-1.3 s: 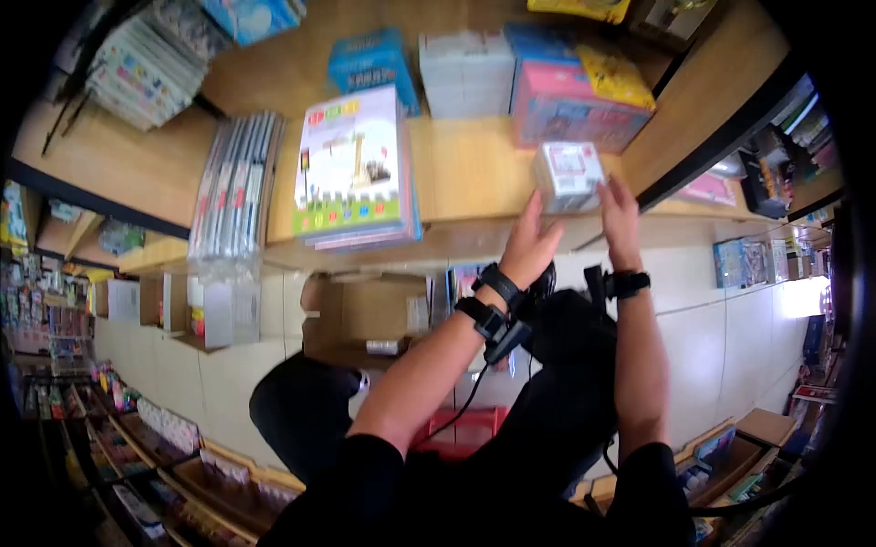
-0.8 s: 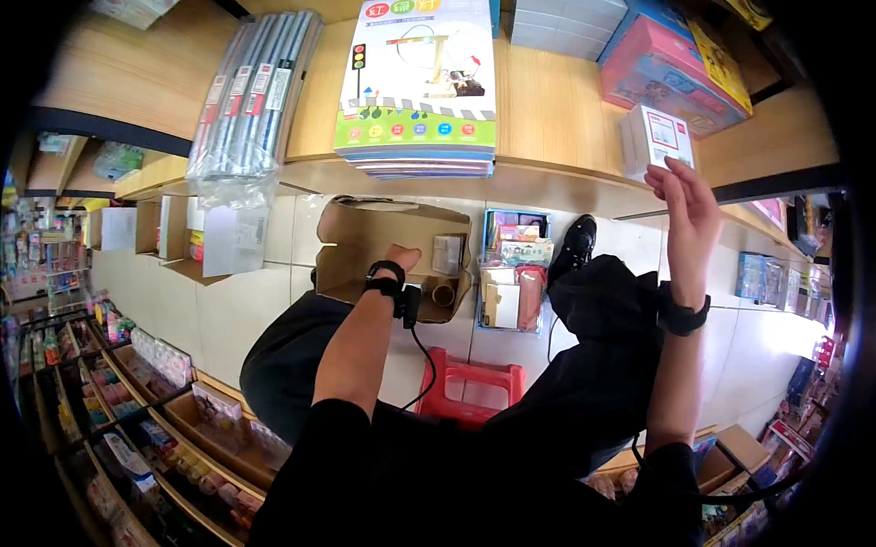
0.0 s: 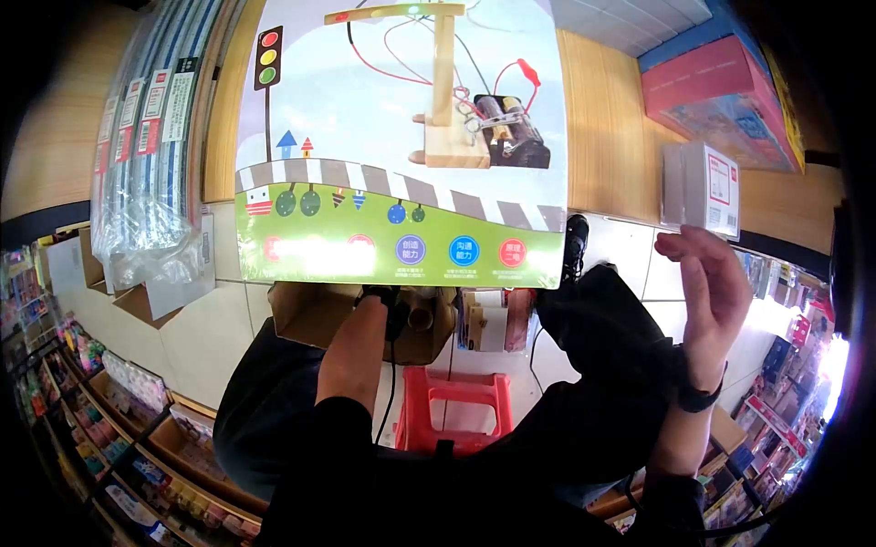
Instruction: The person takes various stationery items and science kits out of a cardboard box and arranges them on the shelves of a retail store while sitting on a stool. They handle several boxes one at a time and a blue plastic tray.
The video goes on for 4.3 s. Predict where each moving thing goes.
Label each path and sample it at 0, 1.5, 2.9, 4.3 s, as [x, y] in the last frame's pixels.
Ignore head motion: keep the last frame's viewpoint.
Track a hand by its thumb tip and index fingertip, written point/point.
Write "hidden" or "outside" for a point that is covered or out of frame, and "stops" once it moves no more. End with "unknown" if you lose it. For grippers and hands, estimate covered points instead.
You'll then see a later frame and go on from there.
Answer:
clear plastic case with red and white label: hidden [174, 398] [350, 359] [307, 388]
clear plastic case with red and white label: hidden [381, 290] [515, 366] [422, 350]
left hand: [430, 265]/[421, 252] [135, 406]/[153, 365] [267, 362]/[337, 315] [295, 433]/[289, 362]
right hand: [686, 252]/[683, 224] [382, 304]/[379, 285] [558, 461]/[590, 490] [457, 459]/[430, 488]

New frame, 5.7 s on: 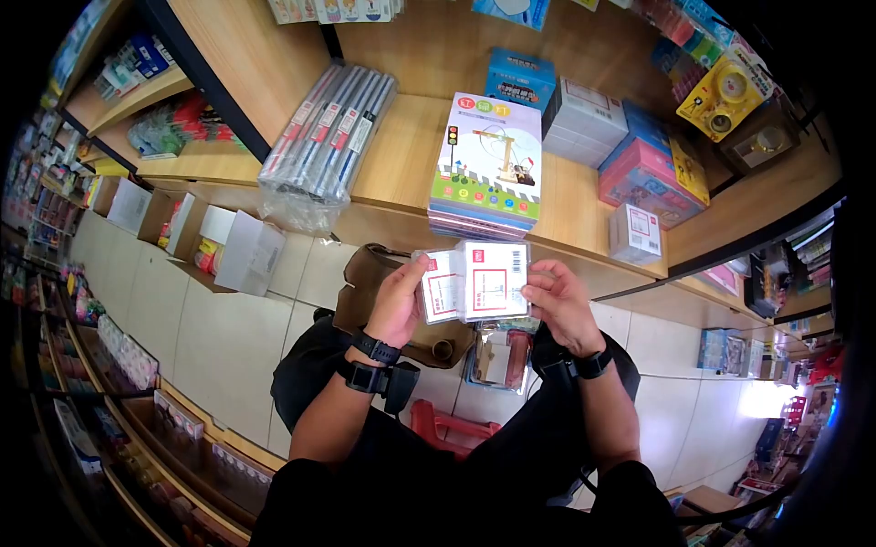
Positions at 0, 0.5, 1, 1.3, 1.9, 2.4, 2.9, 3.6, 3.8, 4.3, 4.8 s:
clear plastic case with red and white label: [443, 286] [462, 297] [470, 296] [474, 298] [494, 331] [667, 250] [675, 230] [669, 233] stops
clear plastic case with red and white label: [494, 280] [469, 290] [474, 290] [479, 290] [503, 326] [677, 233] [683, 218] [676, 224] stops
left hand: [421, 254]/[439, 258] [424, 259]/[450, 262] [422, 262]/[450, 261] [442, 273]/[444, 257] [475, 300]/[484, 271] [634, 289]/[618, 215] [650, 241]/[645, 219] [636, 252]/[634, 194] stops
right hand: [528, 286]/[532, 267] [506, 294]/[509, 270] [502, 298]/[494, 281] [504, 301]/[496, 287] [531, 321]/[516, 291] [686, 250]/[666, 243] [693, 235]/[672, 238] [675, 255]/[676, 245] [674, 263]/[673, 249] stops

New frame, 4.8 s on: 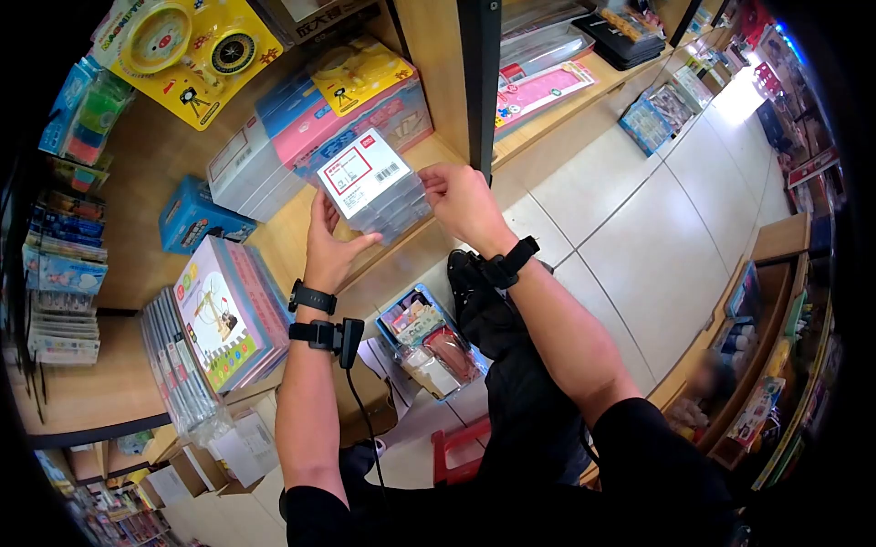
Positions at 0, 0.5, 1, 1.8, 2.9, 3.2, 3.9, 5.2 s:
clear plastic case with red and white label: [371, 189] [372, 188] [371, 187] [374, 186] [378, 160] stops
clear plastic case with red and white label: [363, 174] [364, 173] [363, 172] [366, 170] [370, 149] stops
left hand: [381, 233]/[331, 178] [380, 234]/[328, 178] [372, 225]/[313, 165] [375, 225]/[318, 159] [382, 234]/[373, 231] [387, 219]/[380, 216] [344, 361]/[344, 348] [232, 461]/[230, 452]
right hand: [438, 186]/[424, 176] [434, 191]/[422, 176] [419, 188]/[410, 155] [423, 185]/[413, 155] [438, 202]/[426, 189] [440, 195]/[429, 176] [409, 219]/[411, 205] [317, 378]/[325, 370]

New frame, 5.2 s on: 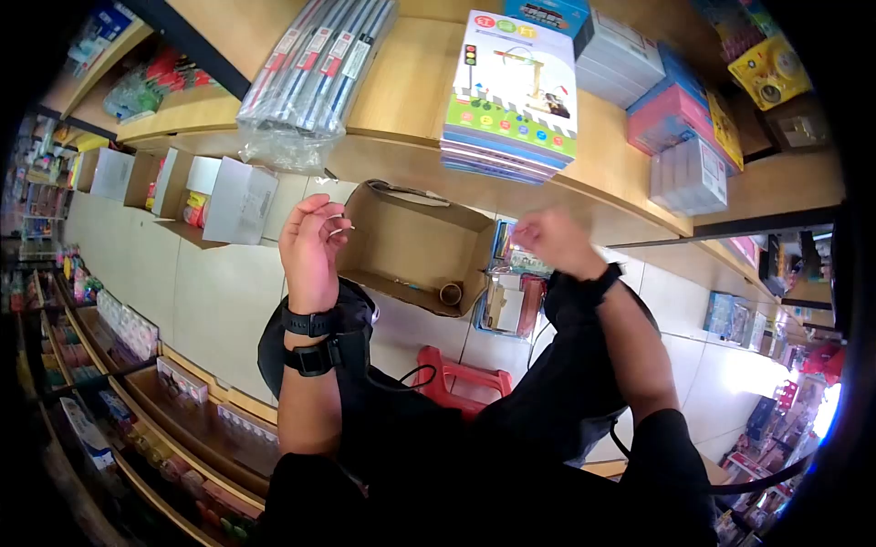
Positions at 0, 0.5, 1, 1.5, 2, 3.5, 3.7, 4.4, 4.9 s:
bamboo pen cup: [450, 294] [463, 284] [475, 274] [487, 265] [649, 173] [651, 165] stops
left hand: [321, 209]/[326, 197] [292, 199]/[293, 188] [268, 202]/[273, 192] [256, 205]/[257, 194] [298, 199]/[301, 188] [324, 194]/[319, 180] [334, 192]/[327, 179] [361, 199]/[359, 183] [360, 197]/[352, 176]
right hand: [524, 227]/[529, 228] [439, 278]/[444, 269] [439, 290]/[449, 277] [508, 276]/[506, 230] [671, 176]/[669, 136] [788, 195]/[793, 188] [831, 263]/[836, 257] unknown

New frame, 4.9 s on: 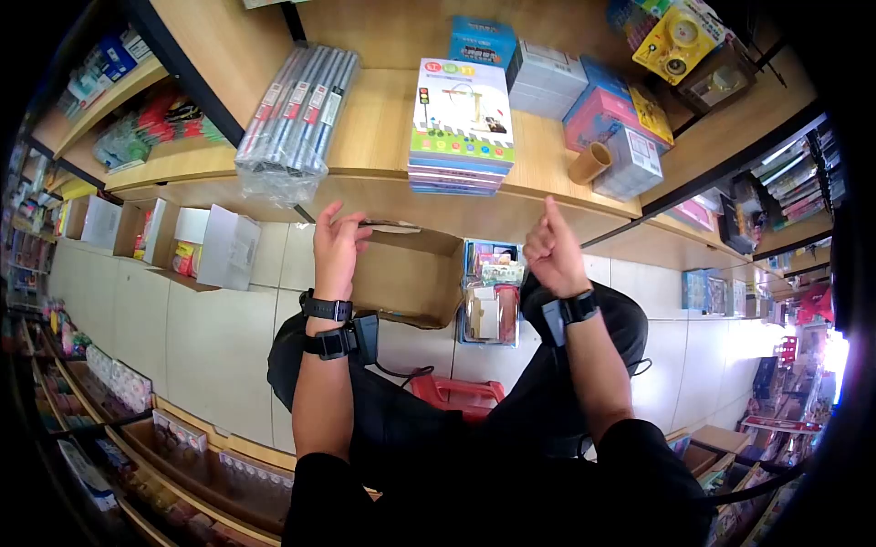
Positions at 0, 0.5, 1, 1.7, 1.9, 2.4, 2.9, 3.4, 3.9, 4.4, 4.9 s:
blue display tray: [490, 293] [490, 293] [490, 293] [490, 293] [490, 294] [492, 293] [499, 301] [512, 304] [485, 312] [435, 317] [425, 321]
pile of assorted stationery packets: [495, 286] [495, 286] [495, 286] [497, 280] [497, 282] [499, 281] [507, 292] [518, 301] [488, 314] [430, 314] [416, 311]
slim pink illustrated packet: hidden hidden hidden hidden hidden hidden hidden [486, 310] [450, 305] [368, 336] [368, 336]
left hand: [351, 213]/[342, 200] [362, 245]/[354, 232] [471, 330]/[471, 337] [464, 336]/[457, 334] [462, 341]/[459, 339] [468, 338]/[464, 336] [473, 342]/[469, 345] [471, 348]/[468, 350] [431, 360]/[429, 361] [387, 350]/[384, 355] [380, 359]/[380, 357]
right hand: [553, 198]/[547, 217] [529, 231]/[525, 240] [519, 293]/[519, 294] [516, 296]/[518, 295] [516, 296]/[518, 297] [516, 290]/[519, 290] [526, 298]/[530, 301] [544, 305]/[548, 309] [524, 308]/[532, 312] [467, 296]/[490, 293] [453, 287]/[474, 286]

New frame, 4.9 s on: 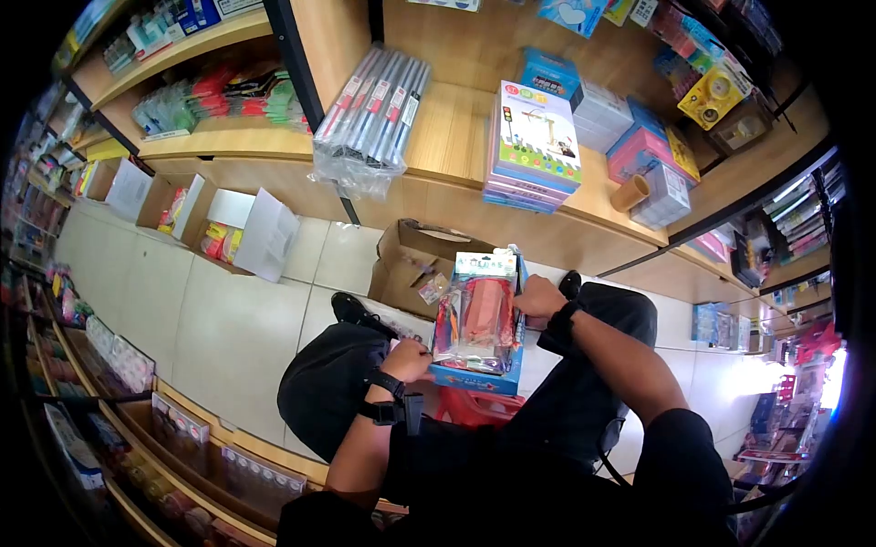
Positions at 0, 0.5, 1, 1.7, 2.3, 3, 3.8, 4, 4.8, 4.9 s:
blue display tray: [480, 324] [456, 312] [449, 308] [441, 289] [447, 283] [443, 293] [415, 284] [377, 279] [453, 312] [451, 312]
pile of assorted stationery packets: [478, 312] [439, 285] [430, 262] [442, 215] [498, 234] [587, 269] stops
left hand: [429, 360]/[428, 358] [410, 335]/[409, 346] [402, 315]/[399, 316] [458, 303]/[449, 261] [428, 281]/[415, 249] [418, 269]/[401, 264] [353, 285]/[340, 242] [312, 342]/[265, 248] [393, 376]/[412, 369] [385, 382]/[401, 374]
right hand: [512, 293]/[528, 295] [486, 279]/[497, 283] [474, 274]/[484, 280] [477, 255]/[480, 270] [579, 269]/[574, 276] [586, 273]/[580, 280] [571, 274]/[566, 280] [564, 276]/[559, 281] [557, 282]/[553, 290] [557, 283]/[554, 291]

